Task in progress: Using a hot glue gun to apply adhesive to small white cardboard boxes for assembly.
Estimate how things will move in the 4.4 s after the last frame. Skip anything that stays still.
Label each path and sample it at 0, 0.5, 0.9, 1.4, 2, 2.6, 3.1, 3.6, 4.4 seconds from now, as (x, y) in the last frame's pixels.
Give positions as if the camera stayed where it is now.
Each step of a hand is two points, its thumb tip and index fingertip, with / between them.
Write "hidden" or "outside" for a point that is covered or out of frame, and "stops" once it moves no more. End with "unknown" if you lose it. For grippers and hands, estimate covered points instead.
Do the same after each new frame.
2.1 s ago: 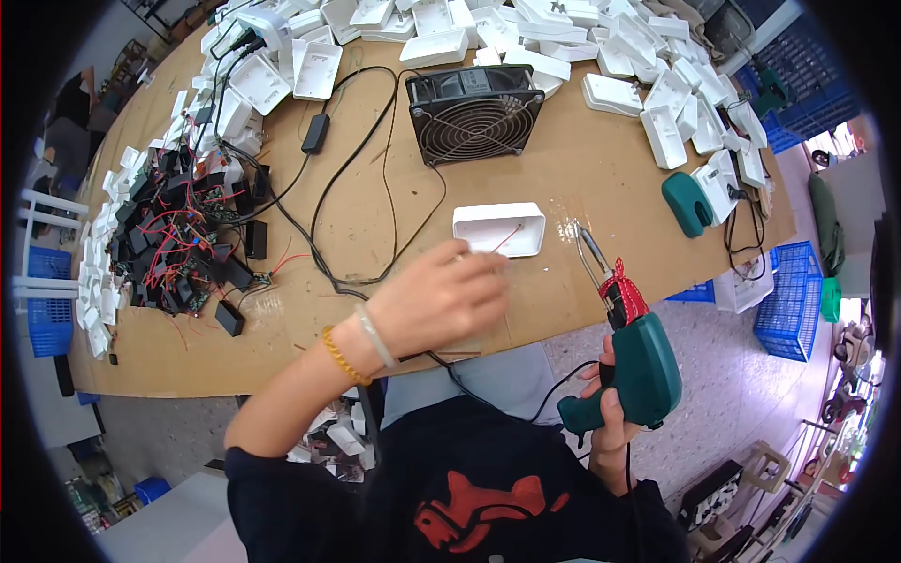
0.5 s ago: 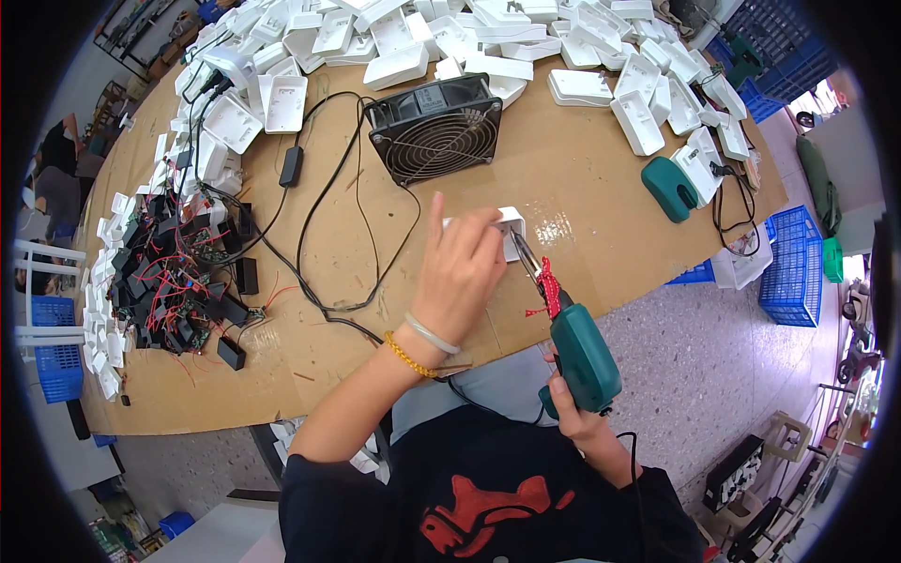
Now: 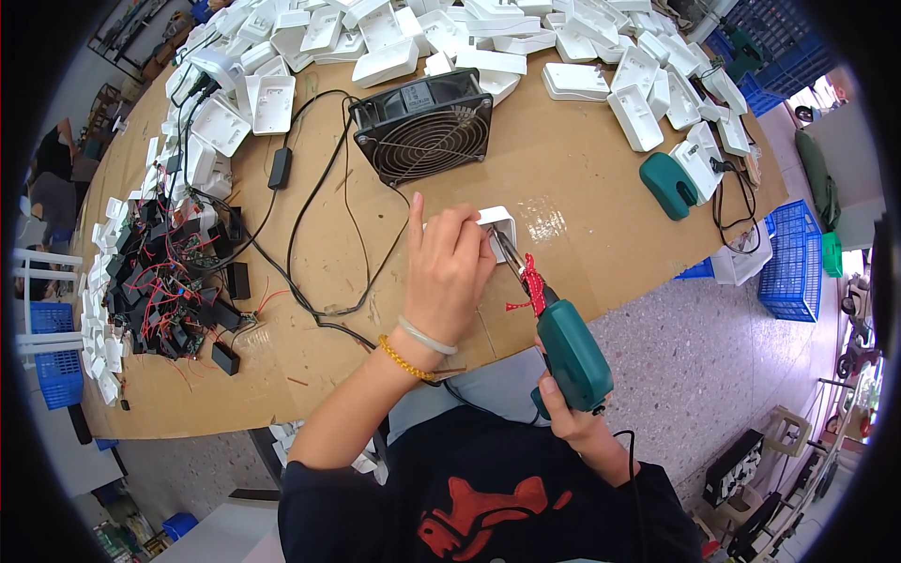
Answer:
green soldering gun: (572, 348) (581, 353) (579, 351) (580, 348) (583, 349) (583, 348) (581, 347) (580, 351) (615, 376)
right hand: (539, 382)/(547, 346) (545, 387)/(553, 363) (544, 384)/(555, 367) (546, 382)/(556, 369) (548, 382)/(553, 365) (547, 383)/(551, 367) (547, 381)/(554, 368) (550, 386)/(557, 377) (579, 409)/(581, 372)

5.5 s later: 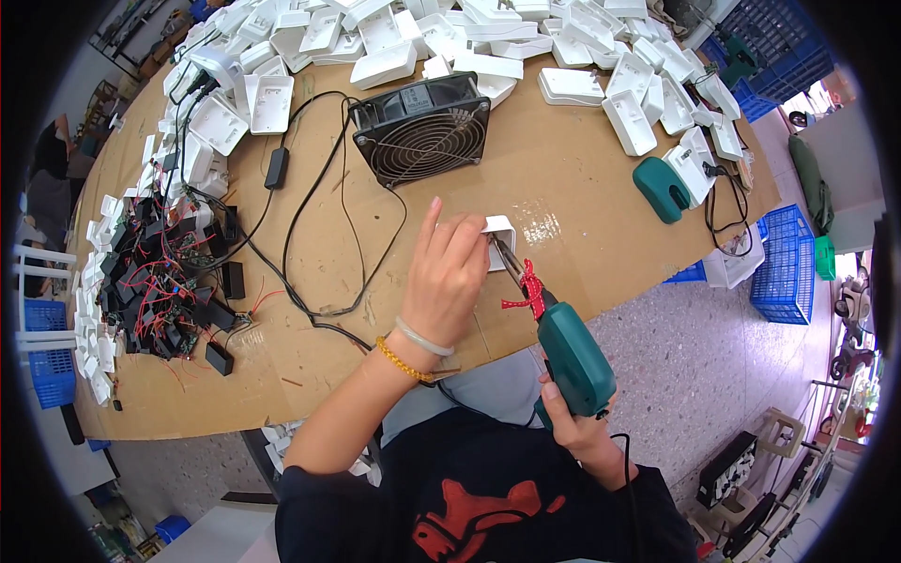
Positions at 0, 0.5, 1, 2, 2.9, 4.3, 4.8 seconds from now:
green soldering gun: (574, 352) (574, 353) (573, 352) (589, 368) (669, 319) (650, 195) (639, 199)
small white box: (490, 239) (490, 240) (491, 240) (492, 241) (363, 373) hidden hidden
right hand: (543, 385)/(551, 377) (542, 385)/(552, 370) (542, 385)/(552, 365) (554, 400)/(557, 391) (639, 349)/(638, 311) (637, 216)/(613, 198) (629, 234)/(605, 220)

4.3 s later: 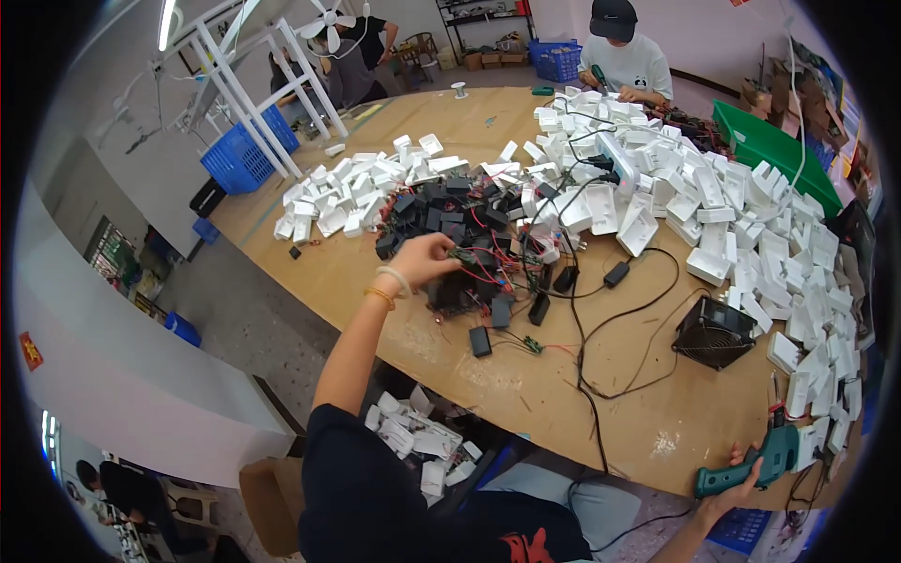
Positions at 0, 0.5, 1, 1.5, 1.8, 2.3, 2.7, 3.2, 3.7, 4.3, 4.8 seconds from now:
tangle of black modules with red wires: (458, 242) (441, 253) (451, 259) (450, 242) (462, 250) (466, 262) (484, 259) (482, 267) (477, 268) (488, 245) (477, 249)
left hand: (457, 271)/(448, 242) (425, 227)/(396, 195) (414, 249)/(400, 210) (421, 188)/(413, 166) (447, 211)/(448, 170) (369, 241)/(353, 233) (432, 271)/(423, 257) (424, 212)/(419, 212) (415, 238)/(414, 240) (488, 252)/(476, 271) (573, 409)/(559, 410)
right hand: (761, 460)/(756, 441) (749, 469)/(742, 453) (749, 463)/(743, 448) (756, 456)/(749, 443) (754, 455)/(747, 441) (756, 459)/(749, 443) (758, 455)/(749, 441) (756, 450)/(747, 438) (752, 472)/(747, 456) (755, 452)/(750, 440) (744, 451)/(737, 440)

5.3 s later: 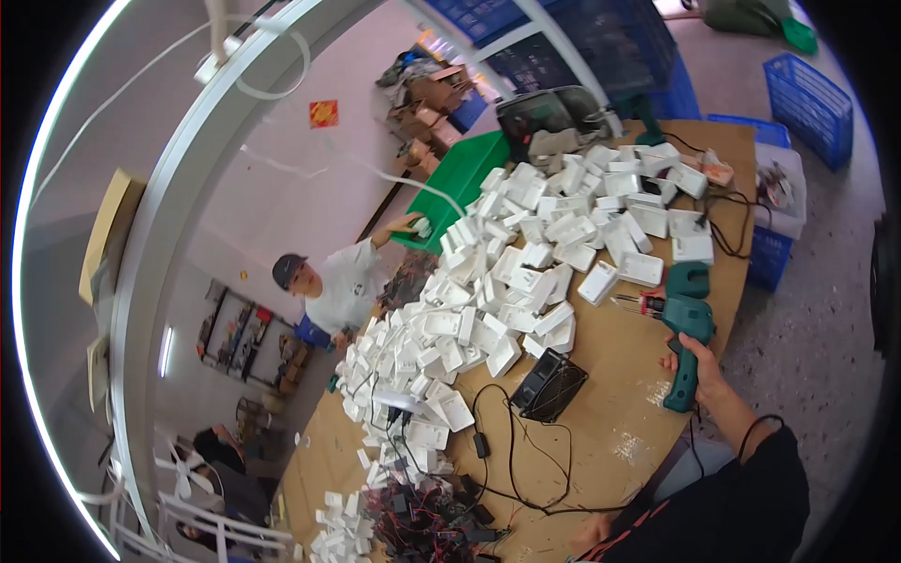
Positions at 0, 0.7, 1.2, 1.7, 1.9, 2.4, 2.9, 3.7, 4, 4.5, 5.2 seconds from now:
green soldering gun: (686, 315) (721, 224) (705, 243) (689, 244) stops
small white box: (641, 269) (641, 269) (656, 281) (641, 297) stops
left hand: (546, 510)/(550, 518) (639, 430)/(625, 398) (686, 313)/(684, 284) (686, 316)/(677, 283) (661, 370)/(652, 371) (591, 503)/(600, 507) (592, 457)/(600, 444) (578, 450)/(587, 441) (578, 453)/(589, 446) (573, 445)/(587, 440) (594, 502)/(604, 494)
right hand: (680, 336)/(667, 344) (719, 245)/(715, 250) (701, 277)/(697, 263) (694, 286)/(710, 248) (712, 356)/(730, 329) (668, 498)/(631, 486) (615, 440)/(609, 432) (602, 424)/(599, 406) (598, 447)/(589, 443) (597, 441)/(593, 440) (617, 485)/(613, 479)

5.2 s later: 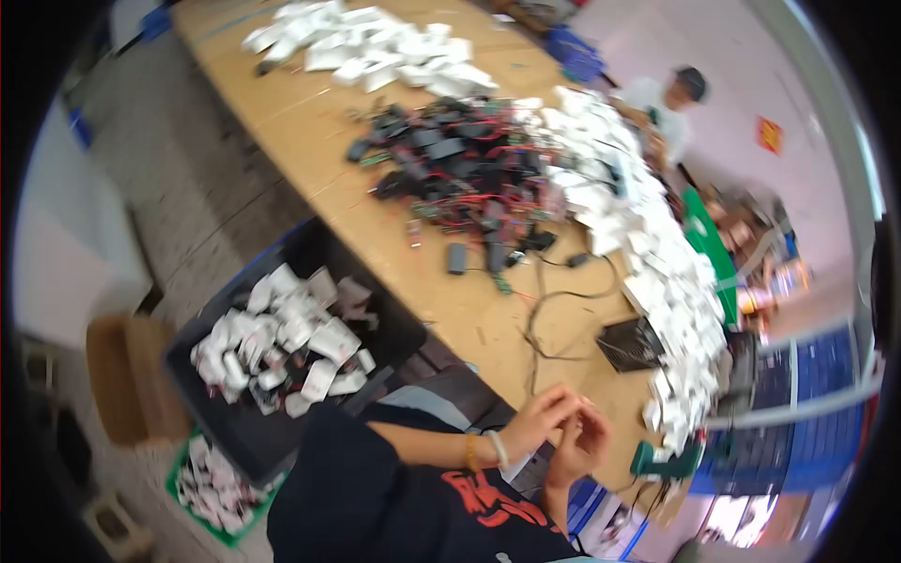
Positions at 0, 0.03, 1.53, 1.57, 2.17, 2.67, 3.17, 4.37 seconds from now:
left hand: (586, 406)/(591, 413) (578, 408)/(583, 416) (456, 352)/(462, 348) (457, 350)/(461, 346) (482, 322)/(494, 313) (639, 362)/(676, 329) (642, 346)/(662, 333) (562, 446)/(600, 409)
right hand: (579, 418)/(594, 417) (569, 420)/(584, 419) (413, 304)/(421, 290) (414, 302)/(421, 288) (483, 448)/(471, 437) (565, 468)/(551, 459) outside (579, 455)/(630, 471)

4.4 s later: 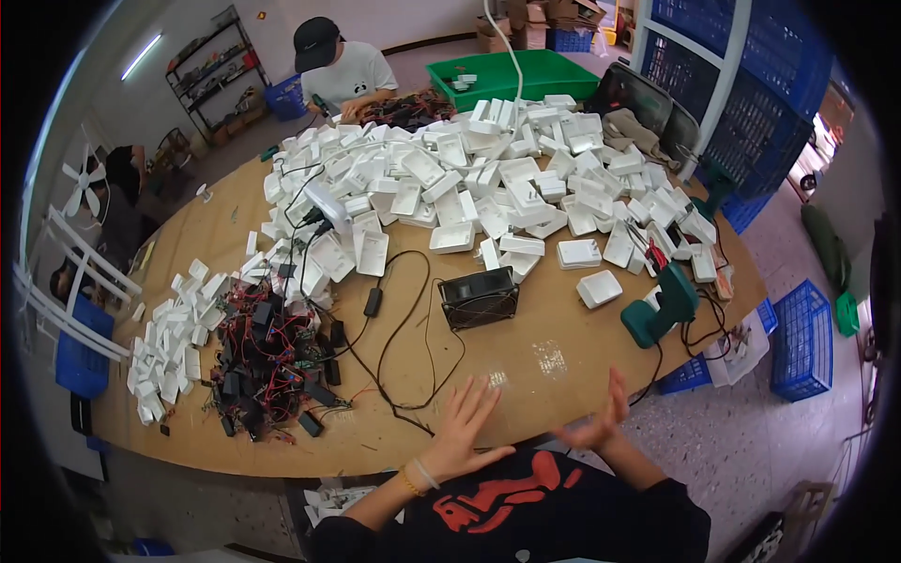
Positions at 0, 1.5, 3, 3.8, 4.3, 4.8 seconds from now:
green soldering gun: (676, 293) (676, 293) (698, 325) (653, 325) (580, 359) (484, 379)
small white box: (598, 289) (481, 330) stops
black square fan: (479, 298) (464, 271) stops
short red wire: hidden hidden hidden (367, 392) (377, 389) (463, 403)
left hand: (508, 447)/(498, 392) (496, 349)/(475, 311) (643, 349)/(642, 300) (401, 445)/(394, 442) (370, 391)/(367, 386) (455, 407)/(452, 403)
right hand: (543, 424)/(587, 403) (477, 283)/(486, 235) (688, 341)/(670, 323) (628, 327)/(629, 317) (577, 374)/(575, 377) (473, 405)/(485, 368)

